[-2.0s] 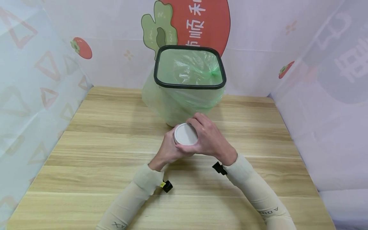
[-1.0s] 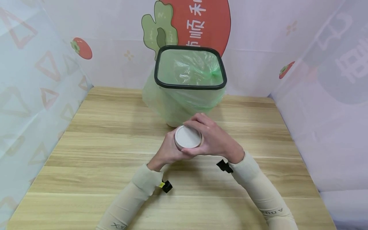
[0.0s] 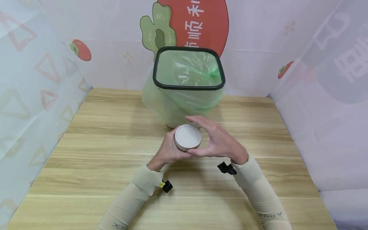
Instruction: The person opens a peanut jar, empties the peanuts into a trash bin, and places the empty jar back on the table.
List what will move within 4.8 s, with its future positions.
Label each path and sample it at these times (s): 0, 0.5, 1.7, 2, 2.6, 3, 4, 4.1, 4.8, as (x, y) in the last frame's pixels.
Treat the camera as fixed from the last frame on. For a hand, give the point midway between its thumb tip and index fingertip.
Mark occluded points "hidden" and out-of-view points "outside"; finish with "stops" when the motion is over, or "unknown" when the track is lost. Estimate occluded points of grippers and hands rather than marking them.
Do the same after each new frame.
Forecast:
left hand: (190, 142) (190, 138) (189, 137) (189, 137) (189, 136) stops

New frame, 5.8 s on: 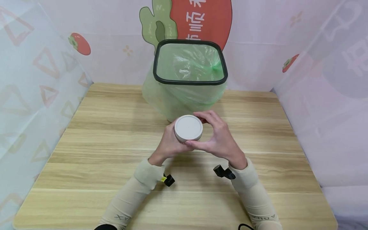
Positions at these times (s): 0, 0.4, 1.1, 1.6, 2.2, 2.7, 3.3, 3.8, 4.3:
clear peanut jar: (185, 141) (186, 141) (187, 141) (187, 141) (187, 140) (186, 140) (184, 135) (188, 133) (187, 132)
white round jar lid: (189, 127) (188, 127) (190, 129) (191, 129) (190, 129) (190, 128) (196, 125) (209, 121) (220, 122)
right hand: (187, 130) (190, 128) (185, 131) (185, 131) (184, 131) (184, 131) (189, 128) (203, 123) (214, 123)

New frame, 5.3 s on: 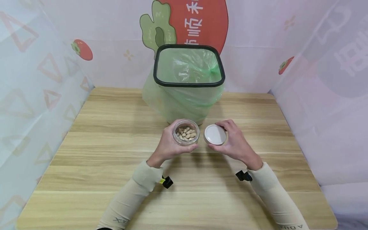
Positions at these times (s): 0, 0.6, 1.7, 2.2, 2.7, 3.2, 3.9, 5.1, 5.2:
clear peanut jar: (186, 133) (186, 132) (186, 133) (186, 135) (187, 133) (185, 133) (181, 132) (173, 126) (171, 125)
white round jar lid: (215, 135) (211, 141) (208, 146) stops
left hand: (192, 135) (192, 134) (192, 136) (192, 136) (193, 135) (191, 135) (187, 134) (180, 128) (178, 126)
right hand: (210, 136) (206, 142) (205, 148) (204, 148) (204, 148) (204, 148) (203, 148) (219, 113) (221, 109)

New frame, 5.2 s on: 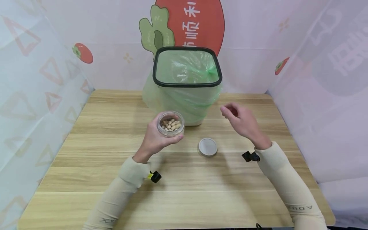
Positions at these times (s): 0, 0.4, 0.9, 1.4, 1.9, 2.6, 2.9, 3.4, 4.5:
clear peanut jar: (170, 124) (161, 119) (149, 110) (135, 92) (134, 85) (135, 73) (134, 66) (138, 58) (148, 52)
left hand: (177, 126) (168, 120) (156, 110) (142, 93) (140, 84) (140, 73) (139, 67) (142, 59) (148, 52)
right hand: (219, 109) (224, 92) (222, 75) (220, 70) stops

